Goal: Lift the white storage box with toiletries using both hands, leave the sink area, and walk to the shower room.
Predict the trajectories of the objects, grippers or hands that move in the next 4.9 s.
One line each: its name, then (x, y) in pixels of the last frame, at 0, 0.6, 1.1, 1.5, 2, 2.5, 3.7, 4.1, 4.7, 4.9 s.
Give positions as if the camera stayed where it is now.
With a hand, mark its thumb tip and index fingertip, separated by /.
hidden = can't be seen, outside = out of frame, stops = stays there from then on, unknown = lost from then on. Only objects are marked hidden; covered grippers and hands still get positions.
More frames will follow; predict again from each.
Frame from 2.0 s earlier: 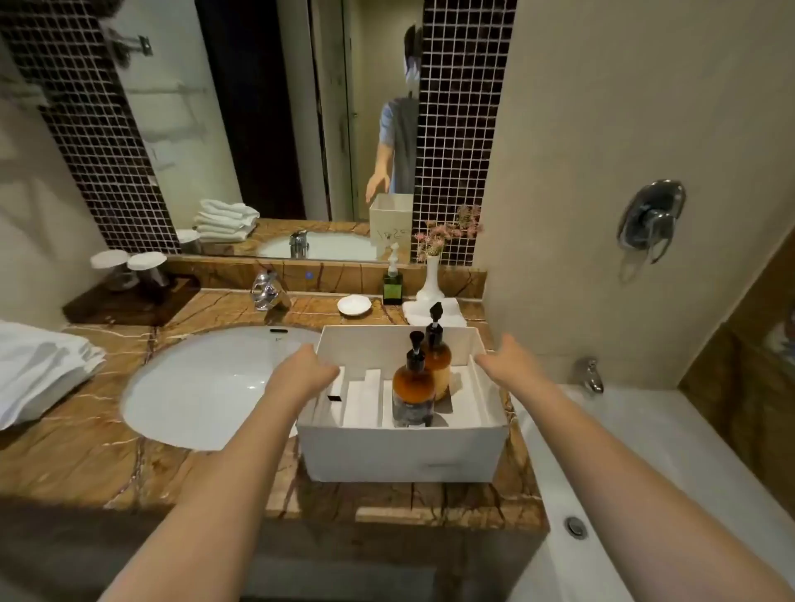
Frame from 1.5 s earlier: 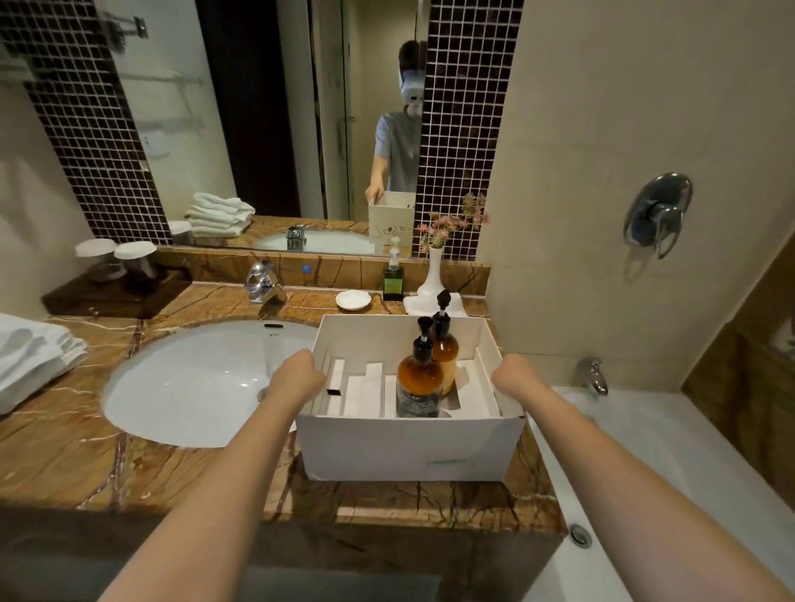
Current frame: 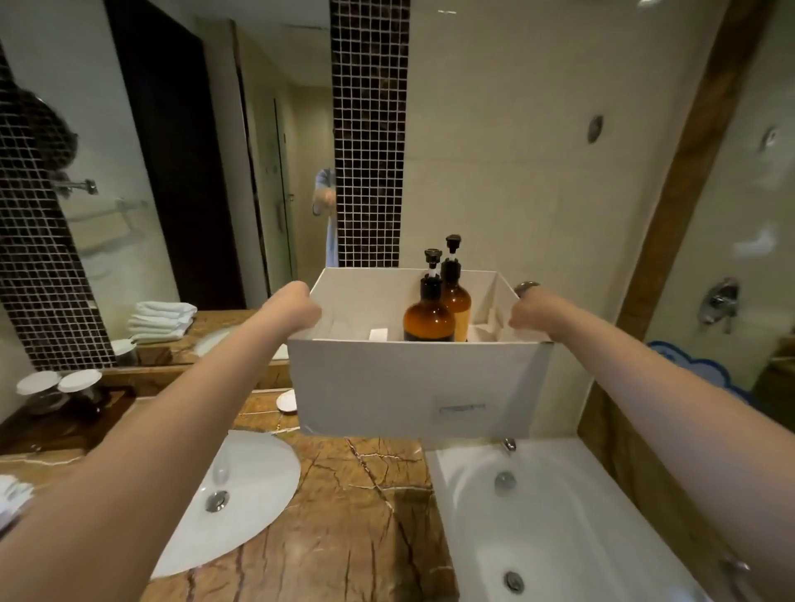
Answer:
white storage box: (419, 354) (615, 376) outside hidden hidden hidden hidden hidden hidden hidden
amber pump bottle with black label: (429, 323) (640, 346) outside hidden hidden hidden hidden hidden hidden hidden
amber pump bottle with yellow label: (455, 307) (689, 339) outside hidden hidden hidden hidden hidden hidden hidden
left hand: (306, 312)/(309, 316) (502, 300)/(509, 298) (759, 372)/(780, 375) outside unknown
right hand: (513, 318)/(516, 316) (782, 381)/outside outside unknown

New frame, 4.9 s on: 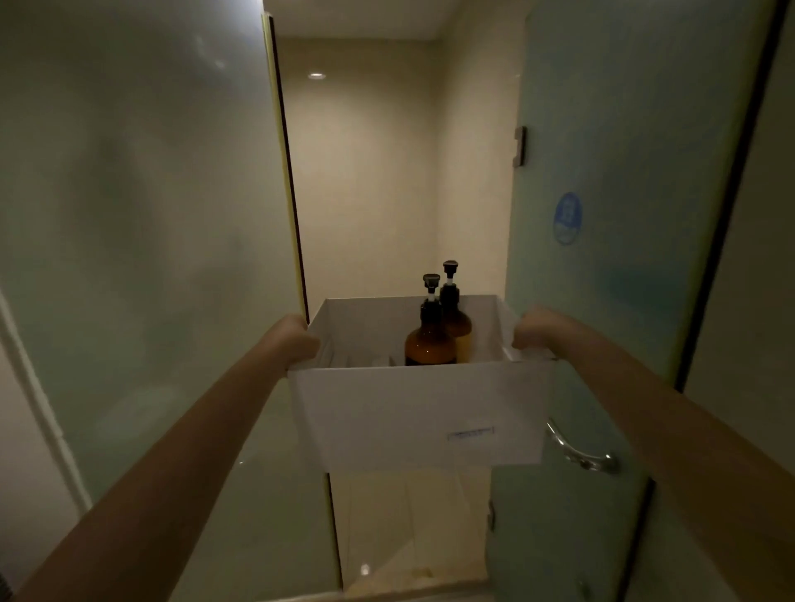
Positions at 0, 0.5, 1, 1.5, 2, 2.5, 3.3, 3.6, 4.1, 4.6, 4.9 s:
white storage box: (421, 382) (406, 317) (404, 290) (415, 273) (395, 268) (361, 257) (292, 252) (276, 258) (259, 279) (250, 311) (250, 333)
amber pump bottle with black label: (430, 348) (413, 294) (409, 272) (418, 259) (400, 256) (364, 245) (291, 242) (273, 248) (256, 270) (249, 303) (251, 327)
amber pump bottle with yellow label: (456, 330) (431, 283) (421, 264) (429, 251) (409, 249) (371, 239) (294, 236) (274, 241) (254, 261) (244, 292) (243, 316)
left hand: (313, 352)/(313, 351) (331, 298)/(334, 296) (347, 270)/(349, 268) (365, 259)/(368, 257) (351, 258)/(355, 255) (322, 249)/(325, 248) (264, 248)/(269, 246) (257, 255)/(261, 253) (244, 274)/(242, 276) (234, 314)/(229, 316) (237, 340)/(233, 342)
right hand: (520, 345)/(522, 344) (471, 294)/(476, 295) (454, 274)/(456, 277) (455, 260)/(458, 262) (432, 255)/(432, 257) (390, 243)/(390, 245) (307, 238)/(304, 240) (282, 242)/(278, 244) (263, 263)/(259, 265) (256, 290)/(254, 294) (256, 312)/(254, 317)

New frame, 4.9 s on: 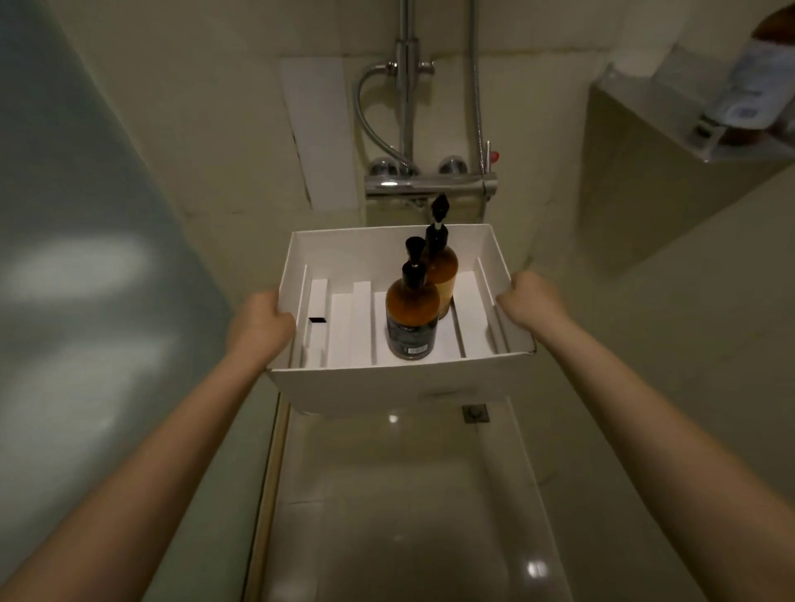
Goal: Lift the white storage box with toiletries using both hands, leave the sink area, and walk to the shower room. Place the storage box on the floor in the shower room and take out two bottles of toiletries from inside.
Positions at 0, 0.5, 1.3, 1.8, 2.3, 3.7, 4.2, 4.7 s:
white storage box: (399, 323) (415, 389) (407, 441) (401, 461) stops
amber pump bottle with black label: (412, 314) (421, 384) (412, 439) (405, 461) (405, 465) (400, 471) (386, 455) (375, 440)
amber pump bottle with yellow label: (440, 272) (436, 354) (422, 417) (414, 441) (412, 445) (412, 453) (414, 444) (426, 439)
left hand: (280, 316)/(293, 308) (334, 390)/(338, 382) (355, 444)/(357, 438) (356, 467)/(358, 459) (357, 476)/(355, 466) (410, 479)/(402, 464) (391, 464)/(383, 441) (380, 451)/(370, 426)
right hand: (505, 292)/(502, 295) (479, 371)/(478, 372) (452, 432)/(452, 432) (439, 457)/(437, 462) (438, 461)/(438, 465) (405, 459)/(409, 447) (407, 452)/(415, 428) (420, 449)/(429, 423)

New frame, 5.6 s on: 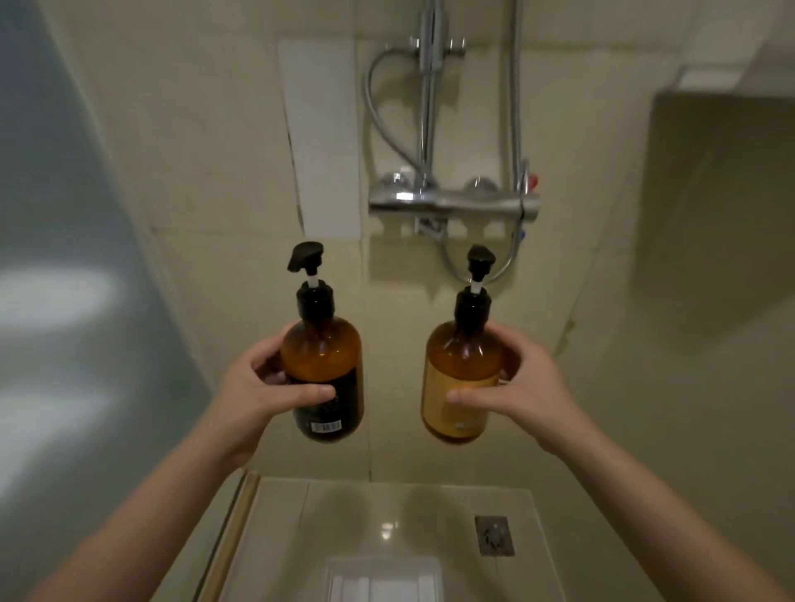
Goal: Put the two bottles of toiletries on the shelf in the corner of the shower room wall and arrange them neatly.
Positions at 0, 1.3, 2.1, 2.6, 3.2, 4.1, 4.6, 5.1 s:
amber pump bottle with black label: (323, 374) outside outside outside outside (761, 17) stops
amber pump bottle with yellow label: (461, 377) outside outside outside outside outside outside outside
left hand: (327, 401)/(315, 332) outside outside outside outside outside outside outside
right hand: (447, 409)/(464, 332) outside outside outside outside (787, 8)/outside outside outside

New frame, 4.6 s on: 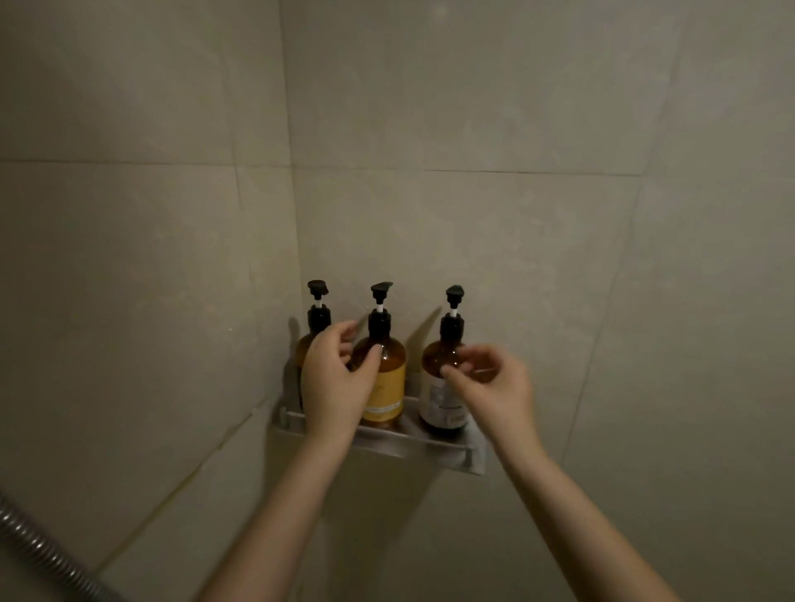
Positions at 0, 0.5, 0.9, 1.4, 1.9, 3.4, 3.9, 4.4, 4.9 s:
amber pump bottle with black label: (316, 362) (316, 362) (316, 362) (316, 362) (316, 362) (316, 362) (325, 369) (330, 371) (336, 373)
amber pump bottle with yellow label: (381, 377) (380, 378) (389, 379) (391, 382) (393, 382) (401, 383) stops
left hand: (378, 347)/(354, 318) (398, 353)/(376, 336) (402, 356)/(382, 334) (405, 362)/(379, 335) (402, 352)/(371, 324) (379, 339)/(363, 325) (343, 350)/(320, 331) (351, 352)/(321, 329) (356, 353)/(325, 332)
right hand: (438, 369)/(452, 354) (412, 363)/(438, 343) (442, 377)/(442, 338) (434, 377)/(460, 338) (444, 377)/(463, 341) (450, 374)/(451, 340) stops

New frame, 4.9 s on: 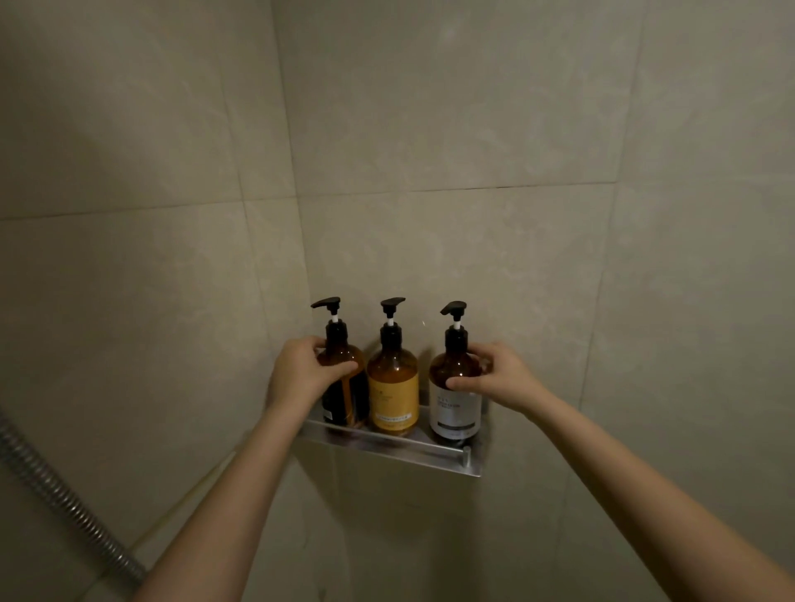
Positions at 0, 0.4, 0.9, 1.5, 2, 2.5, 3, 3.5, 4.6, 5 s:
left hand: (357, 363)/(331, 344) (353, 361)/(330, 342) (351, 364)/(335, 341) (338, 363)/(331, 340) (338, 357)/(314, 322) (462, 357)/(447, 345) (462, 370)/(450, 348) (385, 337)/(375, 327) (389, 370)/(376, 342) (386, 364)/(375, 343)
right hand: (444, 381)/(447, 351) (444, 379)/(447, 353) (444, 380)/(447, 352) (445, 381)/(446, 352) (445, 384)/(450, 349) (434, 295)/(451, 308) (444, 300)/(446, 305) (422, 276)/(416, 270) (375, 298)/(390, 298) (365, 287)/(380, 288)

